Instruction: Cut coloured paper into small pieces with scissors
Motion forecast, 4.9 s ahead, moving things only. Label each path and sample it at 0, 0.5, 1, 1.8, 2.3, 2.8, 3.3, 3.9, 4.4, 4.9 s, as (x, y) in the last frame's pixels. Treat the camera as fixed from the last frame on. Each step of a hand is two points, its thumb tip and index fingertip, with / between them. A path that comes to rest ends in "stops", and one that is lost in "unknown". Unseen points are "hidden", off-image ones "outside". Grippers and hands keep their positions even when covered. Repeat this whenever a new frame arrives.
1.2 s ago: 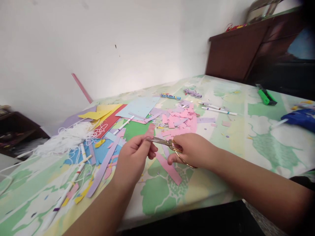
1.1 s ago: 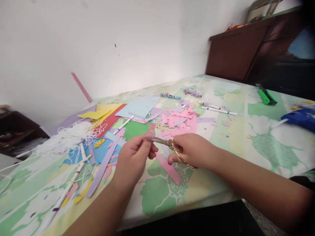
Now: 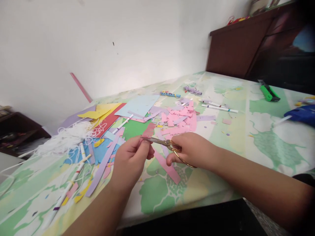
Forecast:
fringed pink paper strip: (149, 131) (147, 128) (150, 131) (151, 130) (150, 130) (154, 129) (154, 130) (151, 127) (154, 128) (155, 129)
left hand: (148, 141)/(153, 153) (147, 141)/(153, 151) (147, 143)/(152, 156) (148, 141)/(152, 153) (147, 140)/(150, 154) (149, 141)/(149, 157) (149, 143)/(150, 159) (147, 140)/(149, 151) (147, 142)/(149, 155) (148, 140)/(148, 157)

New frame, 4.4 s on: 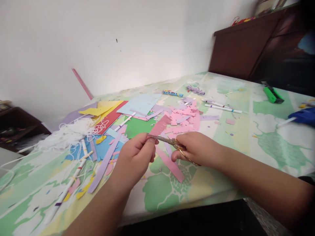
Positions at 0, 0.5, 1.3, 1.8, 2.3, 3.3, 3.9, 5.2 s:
left hand: (152, 140)/(155, 152) (154, 137)/(153, 155) (155, 136)/(158, 147) (158, 138)/(161, 145) (156, 137)/(160, 148) (156, 137)/(161, 148) (155, 137)/(159, 143) (155, 137)/(158, 147)

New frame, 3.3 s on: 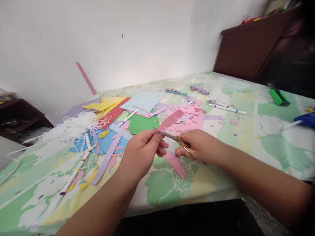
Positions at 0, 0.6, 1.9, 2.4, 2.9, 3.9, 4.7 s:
gold-handled scissors: (178, 140) (178, 138) (179, 140) (177, 140) (188, 139) (204, 101) (211, 104)
fringed pink paper strip: (170, 120) (168, 118) (165, 120) (161, 123) (152, 122) hidden hidden
left hand: (162, 133)/(166, 144) (160, 132)/(165, 138) (161, 133)/(163, 142) (161, 133)/(163, 144) (152, 129)/(155, 137) (156, 132)/(154, 114) (154, 142)/(155, 148)
right hand: (173, 153)/(189, 150) (175, 152)/(188, 149) (174, 154)/(187, 150) (172, 153)/(185, 150) (185, 147)/(193, 147) (199, 104)/(206, 111) (204, 105)/(208, 113)

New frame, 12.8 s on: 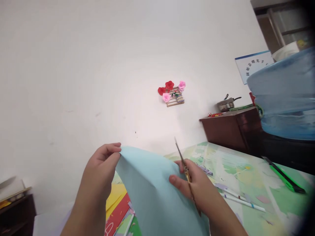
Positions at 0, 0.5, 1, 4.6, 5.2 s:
gold-handled scissors: (186, 170) (206, 157) (204, 159) outside hidden
light blue paper sheet: (160, 195) (158, 173) (153, 182) outside outside
left hand: (121, 152)/(121, 153) (129, 168)/(138, 170) (131, 185)/(131, 187) outside outside
right hand: (172, 181)/(180, 175) (192, 156)/(198, 162) (186, 159)/(192, 162) outside unknown

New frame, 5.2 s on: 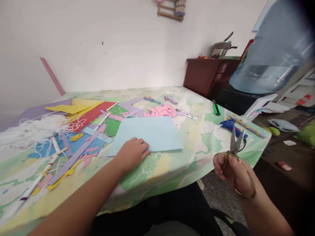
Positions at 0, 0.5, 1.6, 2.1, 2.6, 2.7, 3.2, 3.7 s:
gold-handled scissors: (233, 153) (215, 207) (204, 201) (229, 227) (202, 184) (200, 186) (210, 217) (175, 223)
light blue paper sheet: (147, 134) (170, 148) (169, 152) (165, 149) (160, 149) (160, 149) (161, 155) (155, 160)
left hand: (151, 151)/(149, 149) (173, 170)/(177, 172) (182, 176)/(187, 172) (171, 172)/(177, 168) (161, 189)/(168, 196) (165, 181)/(173, 190) (165, 178)/(163, 189) (148, 182)/(151, 184)
right hand: (225, 157)/(218, 164) (211, 213)/(213, 232) (196, 203)/(201, 224) (225, 230)/(218, 230) (209, 192)/(196, 198) (205, 194)/(192, 202) (218, 228)/outside (180, 229)/outside

